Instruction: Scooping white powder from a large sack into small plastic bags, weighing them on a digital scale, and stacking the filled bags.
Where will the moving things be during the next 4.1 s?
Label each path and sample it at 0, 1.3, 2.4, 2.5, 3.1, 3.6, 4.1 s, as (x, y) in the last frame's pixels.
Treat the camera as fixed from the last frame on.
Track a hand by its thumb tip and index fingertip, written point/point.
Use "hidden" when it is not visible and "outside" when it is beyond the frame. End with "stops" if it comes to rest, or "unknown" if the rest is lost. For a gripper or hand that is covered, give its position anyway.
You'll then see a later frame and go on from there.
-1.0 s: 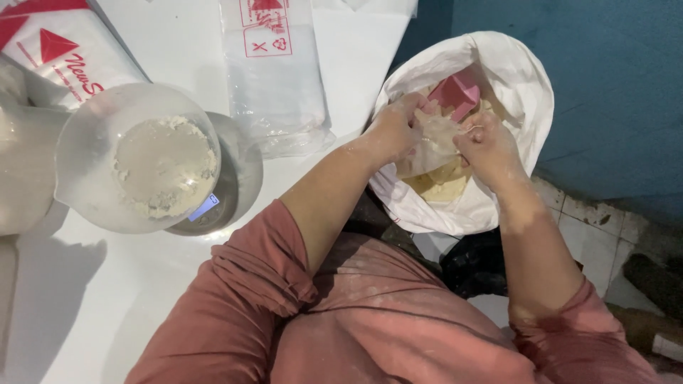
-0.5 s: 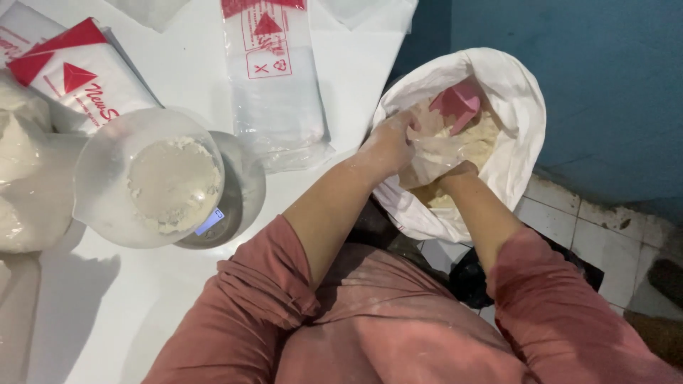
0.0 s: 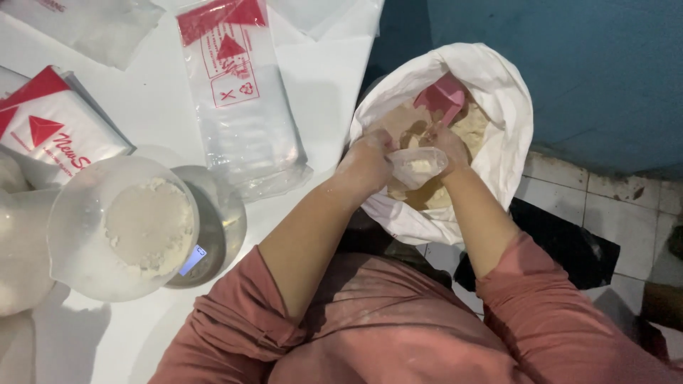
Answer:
small clear plastic bag of white powder: (414, 169) (405, 180) (421, 174) (419, 173) (422, 173) (428, 170) (432, 161)
left hand: (388, 161)/(390, 148) (390, 156)/(394, 148) (409, 148)/(412, 138) (407, 149)/(409, 138) (410, 152)/(416, 140) (411, 145)/(414, 132) (411, 155)/(413, 141)
right hand: (423, 135)/(424, 132) (417, 128)/(415, 135) (435, 159)/(450, 145) (440, 155)/(455, 142) (440, 171)/(445, 171) (450, 158)/(453, 165) (414, 193)/(441, 134)

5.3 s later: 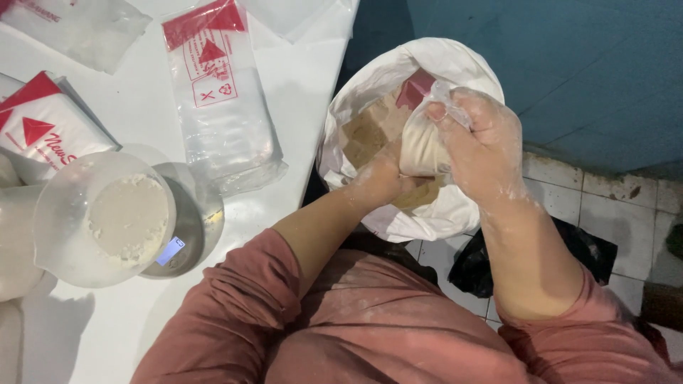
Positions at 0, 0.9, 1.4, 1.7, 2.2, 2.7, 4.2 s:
small clear plastic bag of white powder: (425, 137) (446, 122) (438, 140) (442, 142) (430, 153) (431, 138) (458, 94)
left hand: (432, 182)/(417, 145) (415, 174)/(401, 105) (413, 186)/(414, 152) (402, 185)/(408, 164) (418, 195)/(418, 145) (418, 184)/(413, 135) (384, 178)/(413, 145)
right hand: (436, 101)/(443, 111) (478, 72)/(473, 84) (446, 105)/(448, 112) (454, 98)/(456, 103) (432, 116)/(426, 122) (436, 92)/(436, 97) (524, 25)/(520, 45)

